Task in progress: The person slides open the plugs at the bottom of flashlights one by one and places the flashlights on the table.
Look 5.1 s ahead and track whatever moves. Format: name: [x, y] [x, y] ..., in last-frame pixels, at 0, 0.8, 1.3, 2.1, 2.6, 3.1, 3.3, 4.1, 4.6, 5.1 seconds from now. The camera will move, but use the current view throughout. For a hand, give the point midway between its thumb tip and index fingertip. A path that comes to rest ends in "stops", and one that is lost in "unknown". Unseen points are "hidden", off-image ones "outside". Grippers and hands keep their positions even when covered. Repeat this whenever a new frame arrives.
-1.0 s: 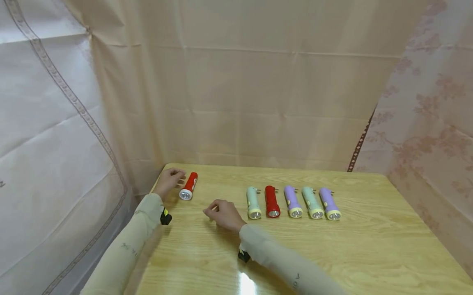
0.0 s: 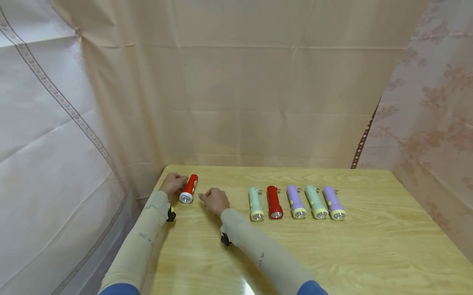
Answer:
red flashlight with white rim and logo: [189, 188] [189, 188] [191, 190] [192, 193] [194, 197] [199, 203] [199, 205] [206, 219] [211, 226] [214, 226]
left hand: [188, 179] [194, 181] [195, 179] [194, 179] [194, 181] [197, 185] [198, 187] [206, 198] [211, 203] [215, 204]
right hand: [202, 197] [196, 196] [192, 199] [193, 201] [196, 205] [200, 212] [201, 214] [208, 228] [215, 234] [217, 235]

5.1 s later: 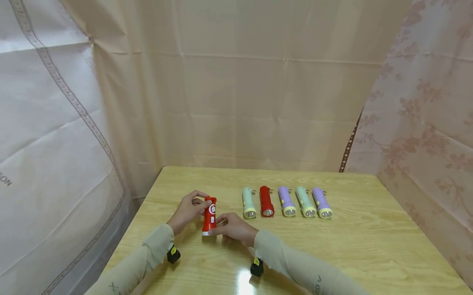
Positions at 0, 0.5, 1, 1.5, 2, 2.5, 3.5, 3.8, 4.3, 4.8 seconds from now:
left hand: [211, 200] [214, 200] [213, 204] [211, 211] [208, 209] [210, 209] [211, 209] stops

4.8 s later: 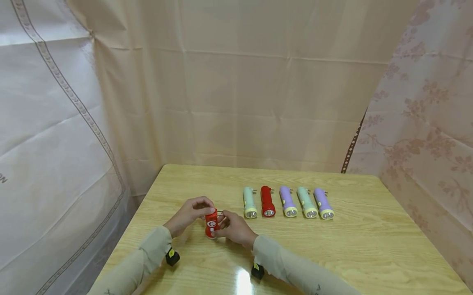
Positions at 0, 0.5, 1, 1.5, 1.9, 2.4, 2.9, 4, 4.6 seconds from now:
red flashlight with white rim and logo: [211, 224] [211, 223] [211, 222] [210, 220] [211, 219] [210, 218] [210, 217] [219, 204] [222, 202]
left hand: [215, 208] [216, 209] [212, 213] [211, 206] [210, 201] [210, 200] [210, 198] [219, 188] [221, 187]
right hand: [215, 228] [215, 229] [214, 228] [214, 228] [214, 228] [214, 229] [213, 227] [221, 215] [224, 213]

